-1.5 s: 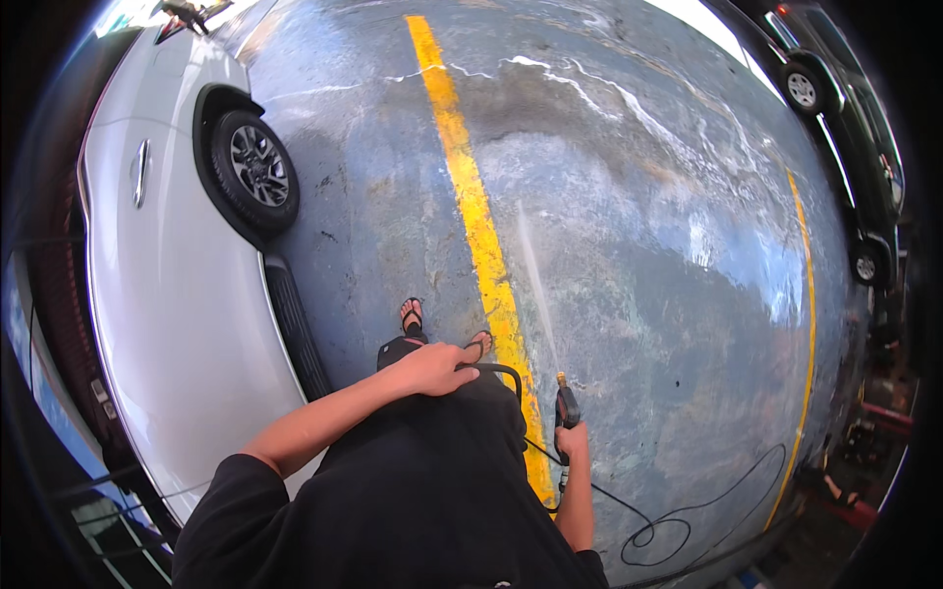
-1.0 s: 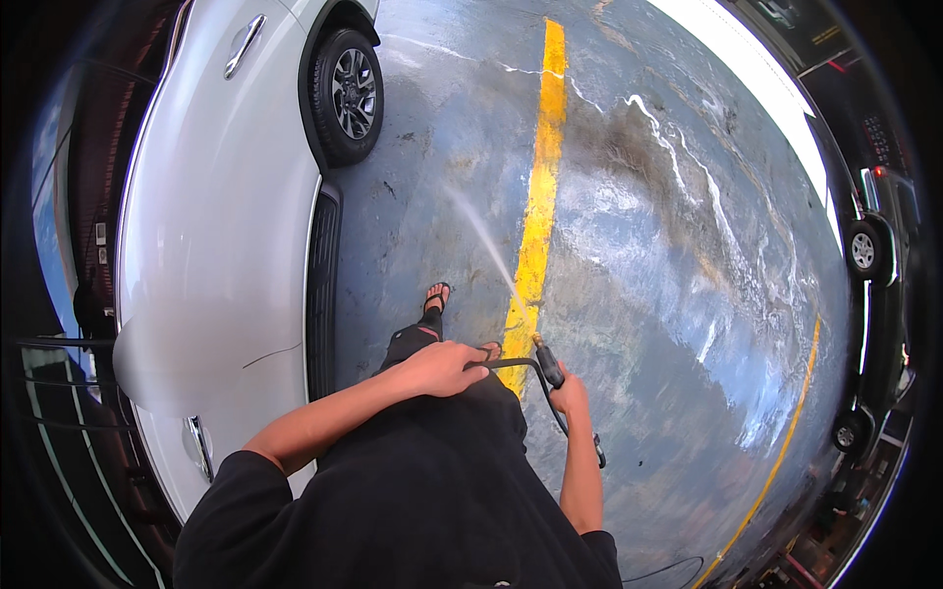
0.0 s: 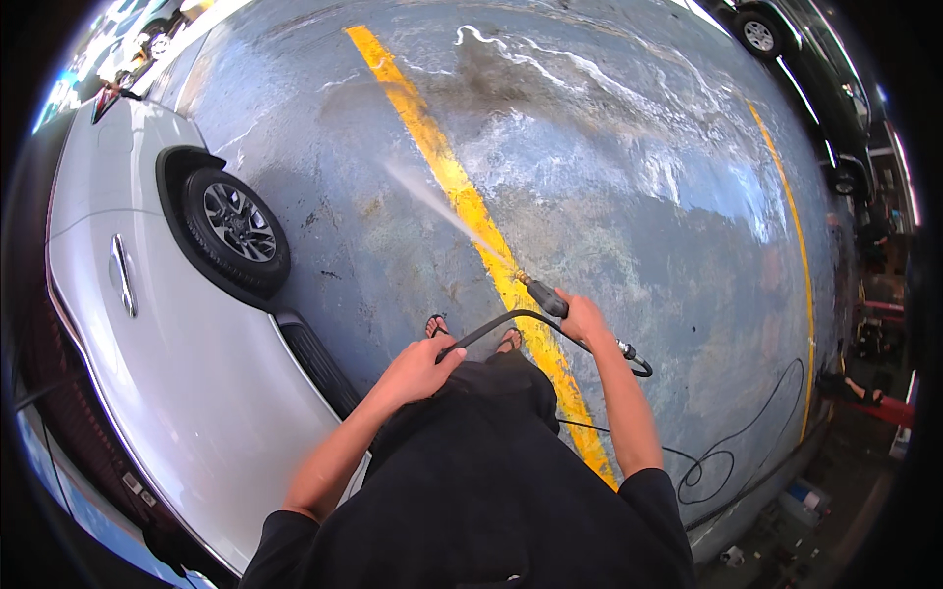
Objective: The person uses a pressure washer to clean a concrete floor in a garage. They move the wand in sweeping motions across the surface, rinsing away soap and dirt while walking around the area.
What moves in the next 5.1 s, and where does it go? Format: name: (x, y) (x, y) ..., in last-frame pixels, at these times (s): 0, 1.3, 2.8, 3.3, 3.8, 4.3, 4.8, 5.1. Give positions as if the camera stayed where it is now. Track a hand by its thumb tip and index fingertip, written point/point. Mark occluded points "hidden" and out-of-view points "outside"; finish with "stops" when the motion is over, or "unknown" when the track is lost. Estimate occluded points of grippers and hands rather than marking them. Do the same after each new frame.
pressure washer spray gun: (548, 299) (622, 217) (732, 335) (753, 311) (778, 306) (782, 280) (773, 256) (774, 225)
black pressure hose: (491, 325) (636, 264) (762, 264) (784, 252) (799, 249) (802, 247) (805, 245) (802, 234)
left hand: (461, 352)/(455, 351) (626, 286)/(606, 291) (756, 236)/(740, 234) (780, 237)/(768, 236) (796, 234)/(783, 235) (798, 236)/(785, 236) (807, 247)/(797, 248) (804, 241)/(795, 242)
right hand: (572, 321)/(557, 292) (634, 240)/(628, 228) (728, 346)/(724, 350) (753, 322)/(750, 325) (780, 317)/(777, 320) (784, 293)/(781, 293) (781, 267)/(776, 263) (779, 238)/(775, 234)

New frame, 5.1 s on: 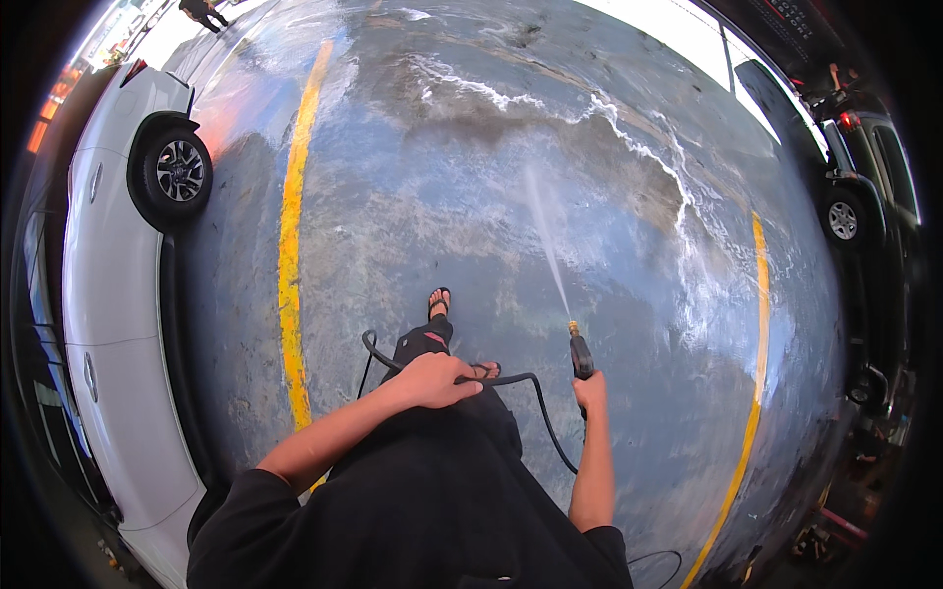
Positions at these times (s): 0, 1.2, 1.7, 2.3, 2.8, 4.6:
pressure washer spray gun: (581, 358) (505, 216) (565, 439) (537, 563) (608, 516) (728, 493)
black pressure hose: (508, 380) (427, 231) (547, 389) (569, 486) (630, 453) (755, 474)
left hand: (479, 389)/(470, 382) (396, 243)/(395, 250) (500, 352)/(488, 349) (560, 456)/(549, 444) (621, 436)/(605, 430) (756, 460)/(745, 455)
right hand: (574, 382)/(579, 373) (514, 240)/(514, 216) (556, 463)/(560, 453) (516, 564)/(514, 566) (590, 528)/(589, 530) (721, 508)/(719, 505)

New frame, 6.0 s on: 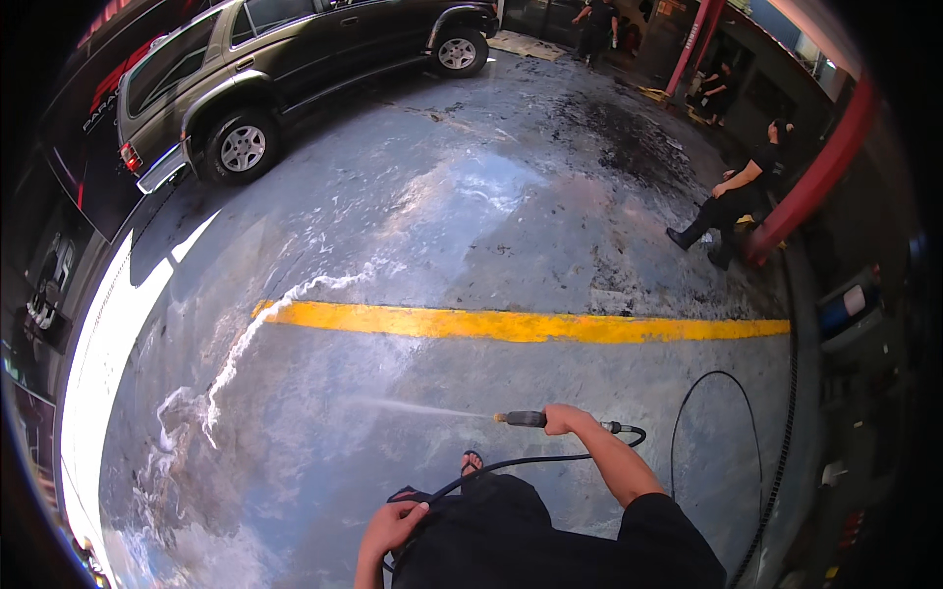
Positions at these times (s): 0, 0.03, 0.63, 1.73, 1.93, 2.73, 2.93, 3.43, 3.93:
pressure washer spray gun: (528, 420) (534, 412) (527, 358) (495, 245) (486, 232) (477, 244) (476, 247) (478, 240) (507, 251)
black pressure hose: (479, 473) (483, 467) (478, 390) (473, 254) (469, 252) (472, 257) (471, 257) (479, 244) (482, 242)
left hand: (424, 510)/(421, 516) (429, 505)/(426, 512) (436, 421)/(436, 435) (440, 293)/(442, 311) (446, 287)/(449, 305) (451, 287)/(455, 302) (454, 285)/(457, 302) (456, 273)/(459, 290) (462, 258)/(464, 278)
right hand: (547, 432)/(540, 429) (556, 424)/(551, 422) (551, 363)/(546, 361) (513, 243)/(511, 241) (505, 232)/(501, 231) (497, 240)/(492, 243) (496, 242)/(491, 246) (498, 239)/(493, 242) (528, 252)/(524, 256)

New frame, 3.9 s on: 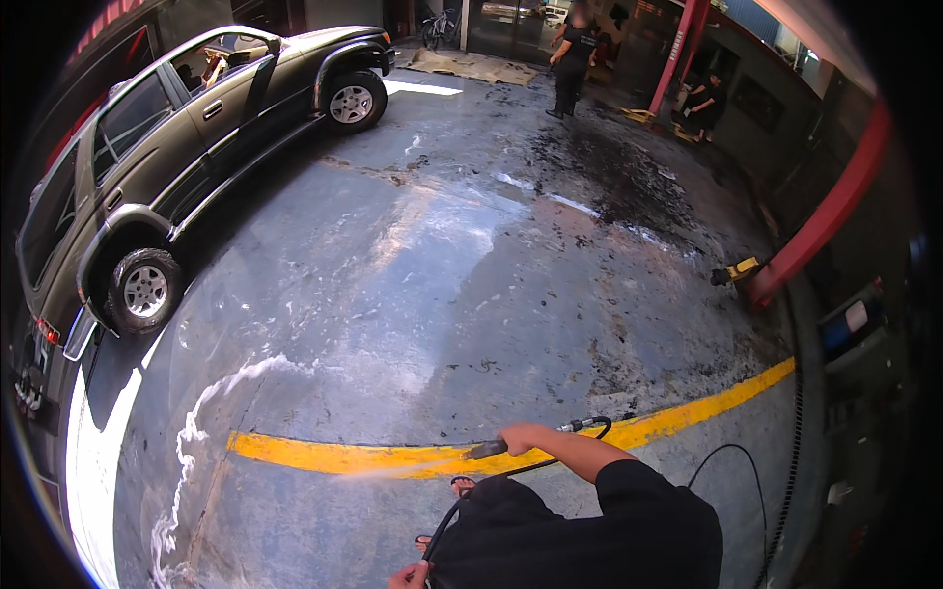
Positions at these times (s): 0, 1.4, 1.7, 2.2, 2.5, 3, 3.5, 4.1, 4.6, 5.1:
right hand: (515, 452)/(510, 450) (516, 453)/(509, 450) (515, 450)/(506, 449) (514, 452)/(508, 451) (515, 452)/(508, 450) (516, 454)/(509, 452) (516, 451)/(509, 451) (510, 452)/(506, 450) (512, 451)/(506, 451) (506, 437)/(503, 424)

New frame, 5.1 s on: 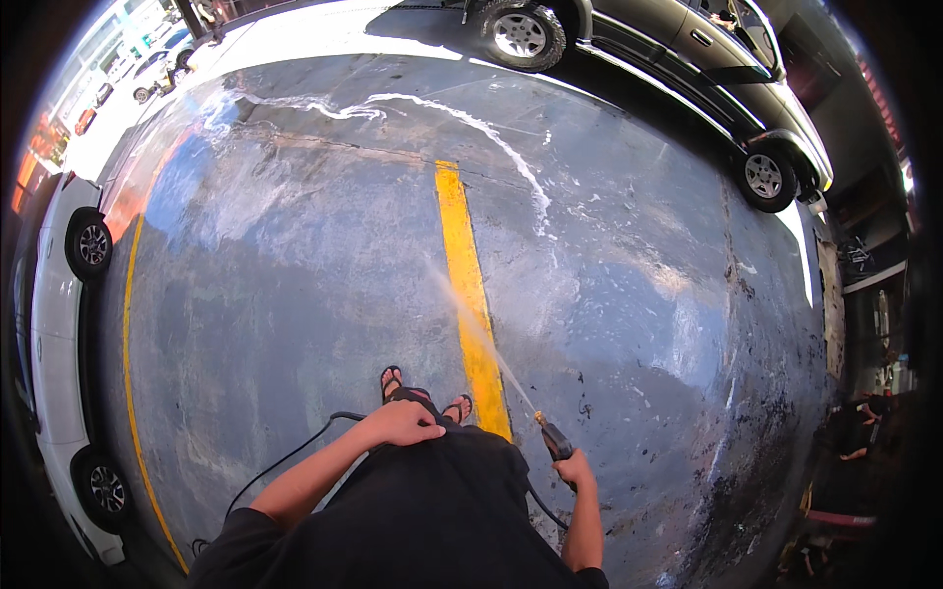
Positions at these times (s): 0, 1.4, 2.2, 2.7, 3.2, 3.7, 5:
pressure washer spray gun: (556, 442) (656, 368) (679, 228) (660, 182) (623, 121) (582, 75) (465, 59)
black pressure hose: (479, 445) (527, 265) (627, 200) (604, 138) (577, 91) (561, 55) (453, 27)
left hand: (444, 432)/(429, 433) (500, 256)/(485, 272) (608, 199)/(595, 216) (586, 137)/(577, 153) (559, 90)/(552, 102) (550, 56)/(546, 67) (447, 29)/(445, 39)
right hand: (553, 464)/(563, 458) (649, 391)/(652, 391) (682, 245)/(684, 247) (671, 194)/(673, 196) (634, 127)/(636, 129) (592, 82)/(593, 84) (480, 52)/(466, 55)

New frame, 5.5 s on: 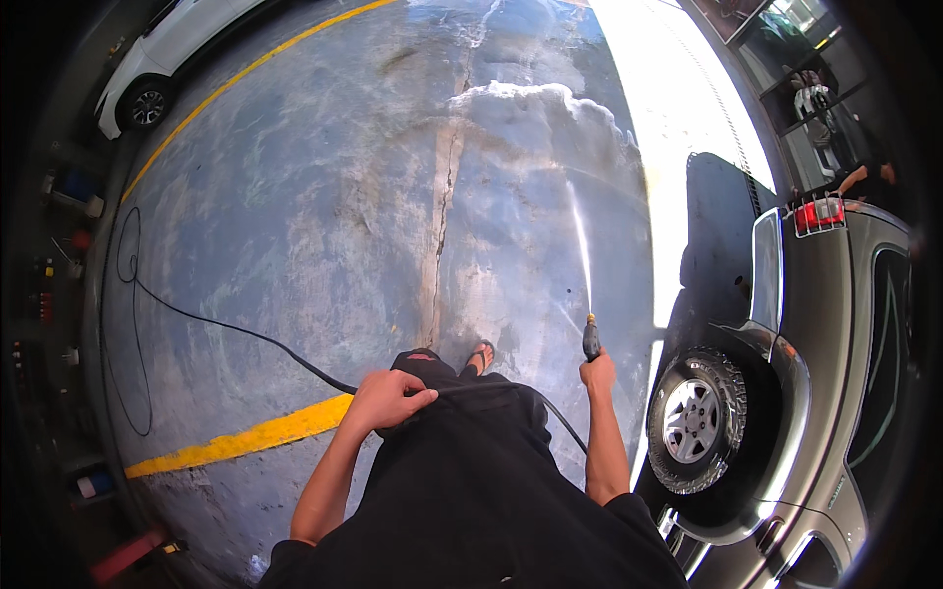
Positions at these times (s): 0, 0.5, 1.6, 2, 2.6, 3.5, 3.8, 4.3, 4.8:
pressure washer spray gun: (592, 340) (511, 279) (273, 199) (292, 196) (280, 151) (236, 98) (292, 62) (354, 26) (336, 57)
black pressure hose: (483, 387) (479, 296) (341, 171) (314, 168) (235, 179) (208, 117) (218, 94) (231, 49) (258, 27)
left hand: (434, 395)/(421, 395) (447, 307)/(431, 316) (322, 178)/(316, 197) (300, 171)/(294, 187) (214, 185)/(213, 198) (189, 121)/(186, 131) (198, 99)/(196, 108) (212, 54)/(213, 60) (240, 30)/(242, 35)
right hand: (587, 364)/(597, 349) (532, 297)/(533, 274) (274, 208)/(288, 207) (288, 204)/(314, 199) (269, 159)/(291, 158) (228, 101)/(242, 102) (283, 66)/(292, 70) (346, 33)/(351, 35) (326, 62)/(342, 57)

